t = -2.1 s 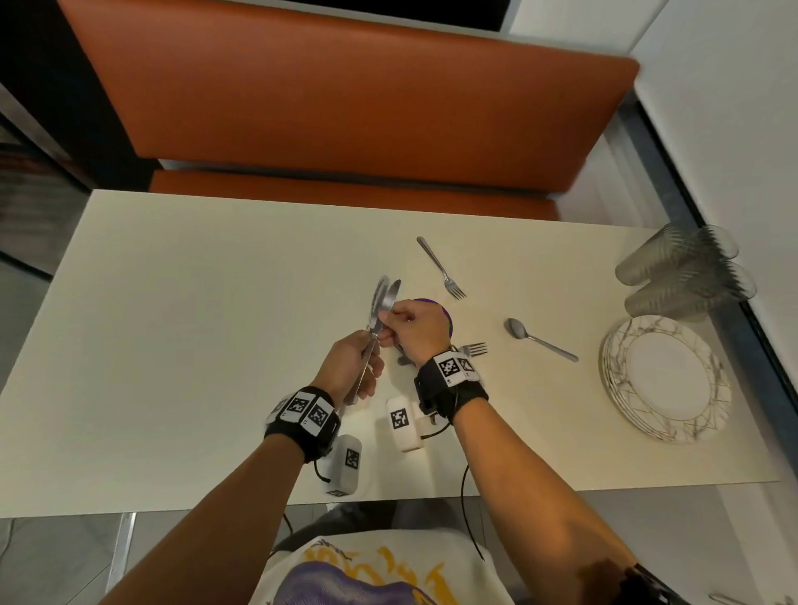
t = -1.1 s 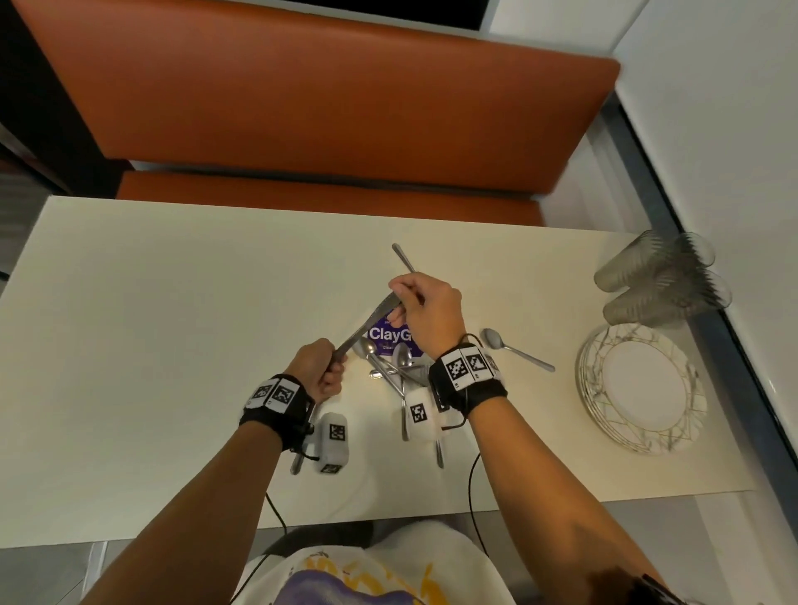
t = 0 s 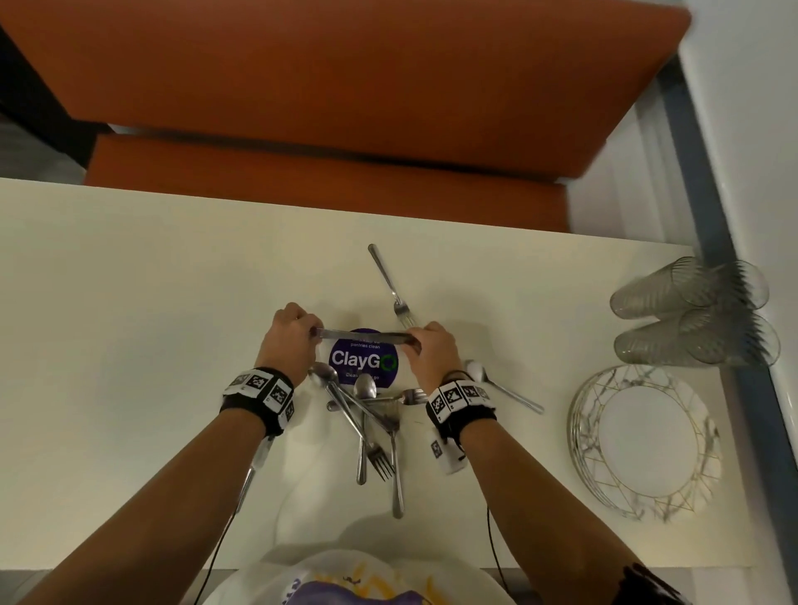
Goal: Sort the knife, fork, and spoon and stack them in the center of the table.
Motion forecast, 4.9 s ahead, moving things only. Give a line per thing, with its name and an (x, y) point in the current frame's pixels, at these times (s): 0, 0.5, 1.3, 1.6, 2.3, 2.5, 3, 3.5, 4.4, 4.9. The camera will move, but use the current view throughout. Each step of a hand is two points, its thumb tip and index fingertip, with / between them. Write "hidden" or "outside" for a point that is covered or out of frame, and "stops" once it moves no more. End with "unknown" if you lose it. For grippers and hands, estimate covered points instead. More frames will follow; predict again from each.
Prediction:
metal spoon: (363, 425) (363, 425) (363, 425) (363, 425) (368, 411) (376, 402) (368, 355) (246, 360) (216, 406) (239, 404)
metal spoon: (353, 397) (353, 397) (353, 397) (353, 397) (334, 416) (325, 413) (291, 448) stops
left hand: (314, 339)/(318, 334) (319, 339)/(322, 328) (318, 339)/(321, 319) (292, 344)/(298, 331) (340, 414)/(349, 401) (335, 415)/(344, 404) (317, 383)/(329, 378) (243, 376)/(262, 385) (207, 432)/(225, 429) (229, 415)/(252, 420)
right hand: (405, 343)/(407, 335) (406, 341)/(409, 331) (412, 341)/(412, 331) (390, 354)/(386, 347) (382, 369)/(381, 366) (391, 359)/(391, 354) (401, 325)/(398, 316) (273, 338)/(268, 327) (264, 396)/(262, 399) (266, 368)/(267, 358)

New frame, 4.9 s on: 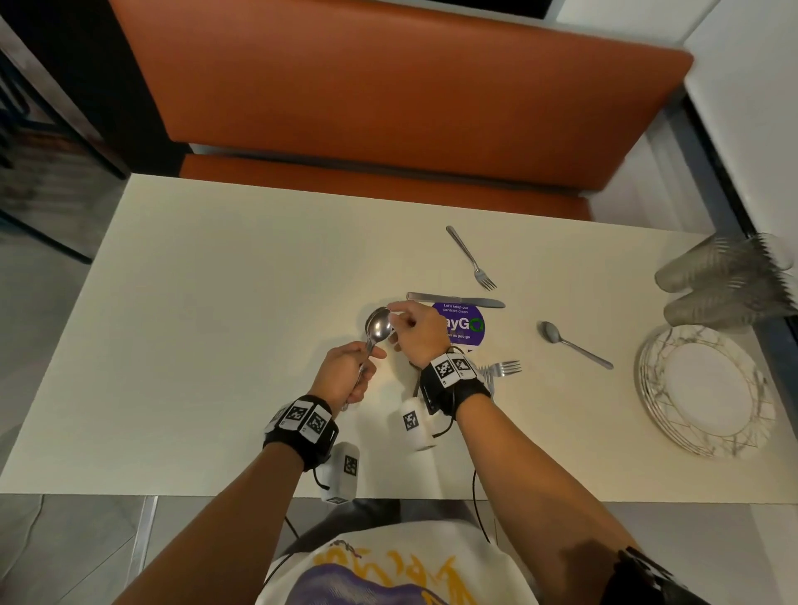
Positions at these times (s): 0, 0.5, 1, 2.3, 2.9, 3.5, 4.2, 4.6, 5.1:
metal spoon: (369, 346) (377, 337) (383, 330) (454, 320) (497, 313) (522, 307) (523, 301) (508, 308) (462, 323)
metal spoon: (431, 369) (431, 369) (426, 358) (478, 309) hidden hidden hidden hidden hidden
metal spoon: (572, 344) (572, 344) (572, 344) (572, 344) (562, 338) (541, 293) hidden hidden hidden
left hand: (363, 353)/(381, 359) (367, 354)/(384, 363) (374, 341)/(389, 351) (448, 333)/(463, 343) (492, 327)/(507, 334) (523, 311)/(533, 321) (520, 306)/(536, 316) (507, 322)/(509, 321) (438, 320)/(439, 315)
right hand: (393, 315)/(390, 309) (446, 315)/(442, 310) (441, 325)/(437, 330) (479, 294)/(470, 289) (563, 344)/(561, 329) (542, 295)/(550, 288) (561, 264)/(548, 253) (541, 271)/(529, 278) (502, 313)/(494, 316)

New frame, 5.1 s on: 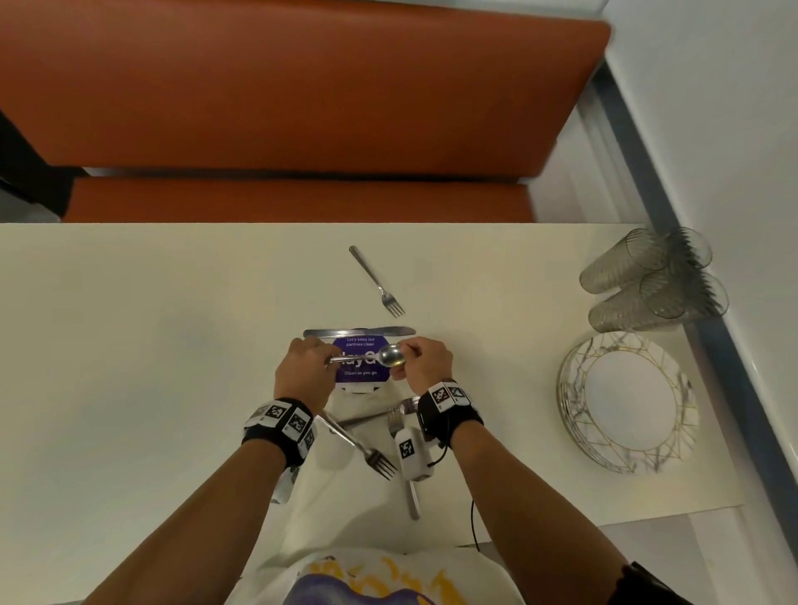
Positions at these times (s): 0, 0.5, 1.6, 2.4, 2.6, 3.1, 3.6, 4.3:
metal fork: (377, 281) (377, 281) (376, 281) (389, 298) (376, 333) (326, 416) (320, 410) (342, 410)
metal fork: (407, 472) (407, 472) (407, 472) (407, 472) (407, 472) (400, 465) (402, 459) (339, 416)
left hand: (336, 361)/(338, 354) (329, 365)/(334, 360) (326, 343)/(333, 337) (388, 314)/(392, 305) (371, 334)/(382, 342) (321, 415)/(335, 416) (317, 415)/(329, 413) (335, 412)/(351, 415)
right hand: (407, 345)/(399, 348) (382, 367)/(389, 341) (390, 293)/(403, 287) (397, 283)/(396, 281) (383, 300)/(383, 296) (397, 429)/(402, 426) (401, 429)/(405, 421) (359, 382)/(372, 368)

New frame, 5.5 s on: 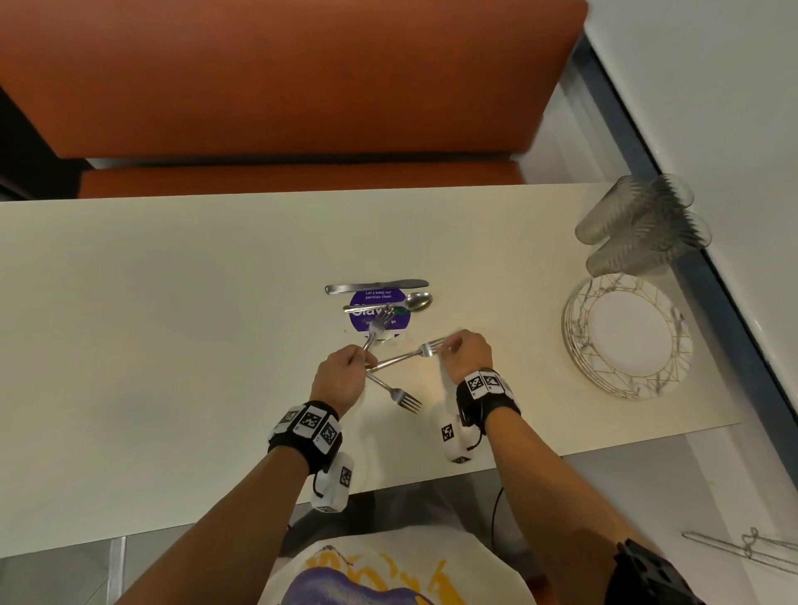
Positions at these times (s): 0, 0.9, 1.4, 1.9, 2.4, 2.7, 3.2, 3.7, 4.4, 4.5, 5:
metal fork: (368, 346) (398, 315) (399, 319) (371, 330) (347, 345) (350, 331) (383, 338) (387, 338) (396, 336) (396, 338) (388, 334)
metal fork: (409, 355) (405, 307) hidden hidden hidden hidden hidden hidden hidden hidden hidden
metal fork: (385, 387) (385, 387) (385, 387) (385, 387) (376, 379) (372, 376) (386, 336) hidden hidden hidden hidden
left hand: (357, 352)/(374, 364) (391, 316)/(409, 329) (397, 324)/(405, 341) (361, 337)/(367, 354) (332, 354)/(345, 365) (337, 340)/(349, 351) (364, 345)/(379, 362) (369, 348)/(381, 367) (364, 355)/(367, 345) (363, 351)/(366, 341) (356, 336)/(356, 327)
right hand: (442, 349)/(445, 347) (427, 281)/(429, 277) (417, 286)/(415, 284) (412, 316)/(412, 318) (399, 395)/(411, 382) (402, 368)/(397, 368) (395, 323)/(398, 319) (397, 322)/(403, 299) (428, 320)/(424, 317) (436, 326)/(430, 325) (425, 326)/(425, 317)

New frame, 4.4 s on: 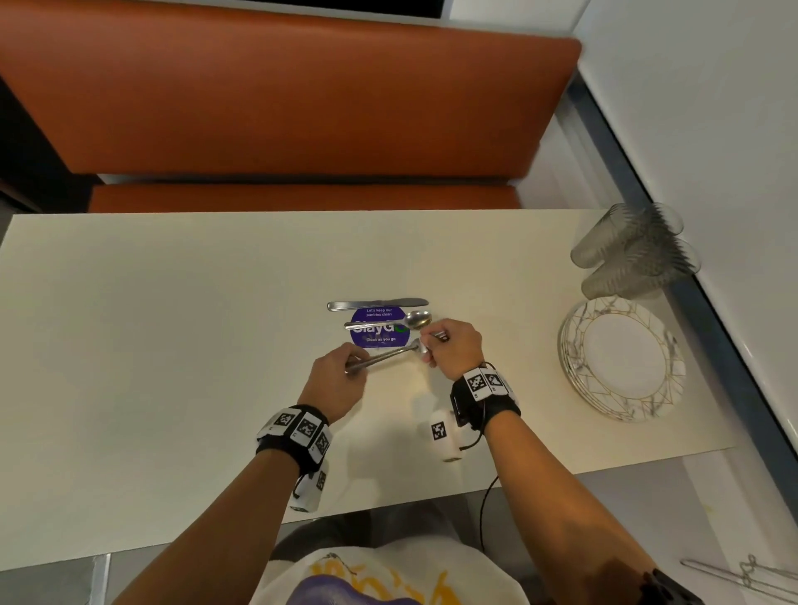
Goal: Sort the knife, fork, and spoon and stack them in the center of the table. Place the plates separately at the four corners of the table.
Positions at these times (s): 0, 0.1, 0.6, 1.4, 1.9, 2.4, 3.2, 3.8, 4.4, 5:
metal fork: (395, 353) (396, 355) (387, 351) (385, 349) (350, 348) stops
white marbled plate with gold lines: (622, 357) (622, 357) (622, 357) (622, 357) (622, 357) (622, 357) (600, 362) (499, 333) (492, 293) (478, 266)
white marbled plate with gold lines: hidden hidden hidden hidden hidden hidden hidden hidden (375, 309) (336, 300)
left hand: (364, 372)/(367, 361) (363, 368)/(366, 357) (357, 352)/(356, 344) (359, 349)/(351, 332) (427, 343)/(435, 342) (564, 316)/(573, 322) (563, 340)/(547, 315) (441, 320)/(441, 312) (331, 297)/(313, 289) (294, 303)/(277, 298)
right hand: (428, 338)/(424, 336) (435, 344)/(429, 343) (424, 344)/(425, 336) (434, 337)/(434, 333) (505, 366)/(494, 356) (645, 339)/(635, 333) (633, 358)/(646, 359) (548, 329)/(558, 315) (550, 288)/(545, 287) (521, 280)/(530, 279)

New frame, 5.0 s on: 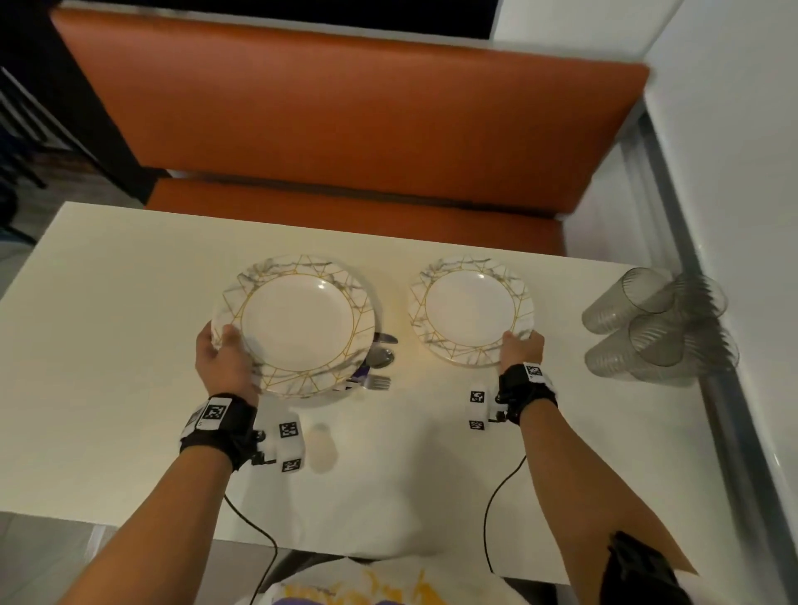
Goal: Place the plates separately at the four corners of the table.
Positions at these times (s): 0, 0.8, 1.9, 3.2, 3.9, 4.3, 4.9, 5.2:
white marbled plate with gold lines: (297, 323) (322, 332) (476, 443) (502, 455) stops
white marbled plate with gold lines: hidden hidden (258, 418) (244, 450) (244, 303) (263, 274) (248, 271) (230, 270)
white marbled plate with gold lines: hidden hidden hidden hidden (150, 395) (150, 373) (159, 362) (165, 377)
left hand: (229, 325)/(220, 316) (255, 330)/(243, 322) (171, 401)/(182, 400) (158, 419)/(181, 442) (57, 376)/(94, 395) (68, 357)/(94, 378) (77, 345)/(100, 364) (83, 359)/(110, 367)
right hand: (508, 335)/(523, 335) (444, 307)/(454, 291) (506, 493)/(541, 506) (321, 450)/(352, 424) (310, 293)/(315, 284) (315, 278)/(320, 273) (297, 280)/(312, 275) (267, 308)/(268, 303)

